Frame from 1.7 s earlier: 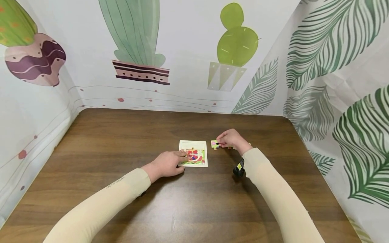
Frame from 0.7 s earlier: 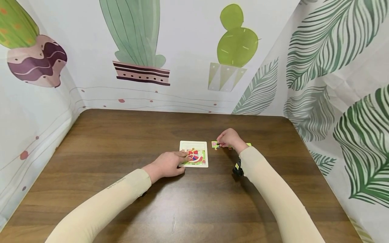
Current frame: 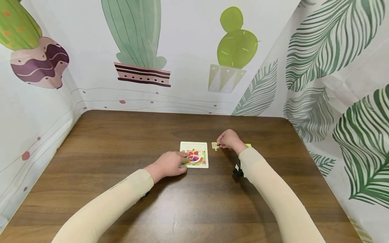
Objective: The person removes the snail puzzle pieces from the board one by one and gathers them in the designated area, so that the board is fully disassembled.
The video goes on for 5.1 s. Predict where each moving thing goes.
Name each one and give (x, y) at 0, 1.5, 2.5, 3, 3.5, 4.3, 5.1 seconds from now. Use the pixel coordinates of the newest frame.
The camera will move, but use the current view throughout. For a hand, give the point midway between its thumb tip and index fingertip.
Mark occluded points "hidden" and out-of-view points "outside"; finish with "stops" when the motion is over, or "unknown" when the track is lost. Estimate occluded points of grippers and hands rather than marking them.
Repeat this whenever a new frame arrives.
left hand: (188, 164) (190, 161) (193, 164) stops
right hand: (218, 143) (213, 145) (203, 147) (202, 146) (201, 147) (203, 150) (204, 151)

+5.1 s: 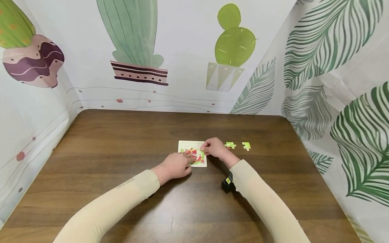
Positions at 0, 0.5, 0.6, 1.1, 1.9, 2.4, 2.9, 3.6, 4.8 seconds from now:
green, white and red edge puzzle piece: (201, 153) (201, 153) (202, 153) (207, 156) (226, 158) (235, 159) (242, 159) (249, 158) (249, 156)
right hand: (202, 150) (202, 150) (202, 149) (209, 152) (229, 155) (238, 156) (246, 157) (252, 155) (252, 154)

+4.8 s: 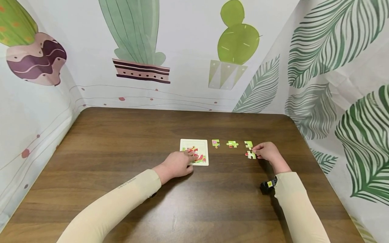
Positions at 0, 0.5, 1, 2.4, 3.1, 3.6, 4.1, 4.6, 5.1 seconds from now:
right hand: (254, 153) (255, 153) (255, 153) (219, 140) (208, 143) (204, 145) (200, 147) stops

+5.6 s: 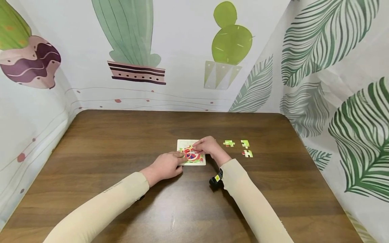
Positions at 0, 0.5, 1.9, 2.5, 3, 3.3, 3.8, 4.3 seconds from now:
red, orange and purple puzzle piece: (191, 152) (192, 152) (196, 150) (204, 152) (214, 157) (218, 158) (225, 156) (231, 154)
right hand: (193, 148) (194, 148) (199, 147) (207, 149) (217, 153) (222, 155) (229, 153) (234, 152)

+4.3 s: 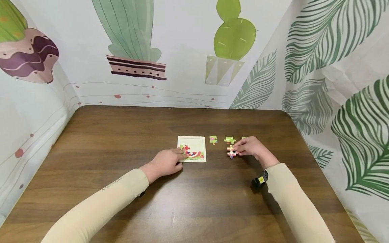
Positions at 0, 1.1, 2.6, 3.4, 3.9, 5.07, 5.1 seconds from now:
right hand: (235, 149) (236, 147) (235, 148) (233, 140) (218, 138) (199, 143) (199, 143)

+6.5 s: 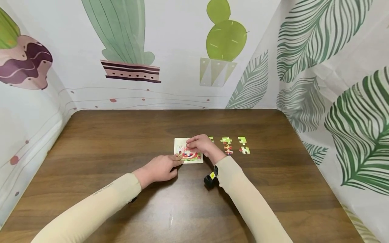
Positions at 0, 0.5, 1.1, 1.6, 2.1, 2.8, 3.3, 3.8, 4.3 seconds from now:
green and red edge puzzle piece: (182, 149) (181, 149) (182, 149) (181, 149) (181, 148) (182, 148) (190, 145) (199, 145) (207, 148)
right hand: (187, 144) (184, 146) (183, 147) (184, 147) (184, 146) (184, 146) (193, 143) (203, 144) (210, 147)

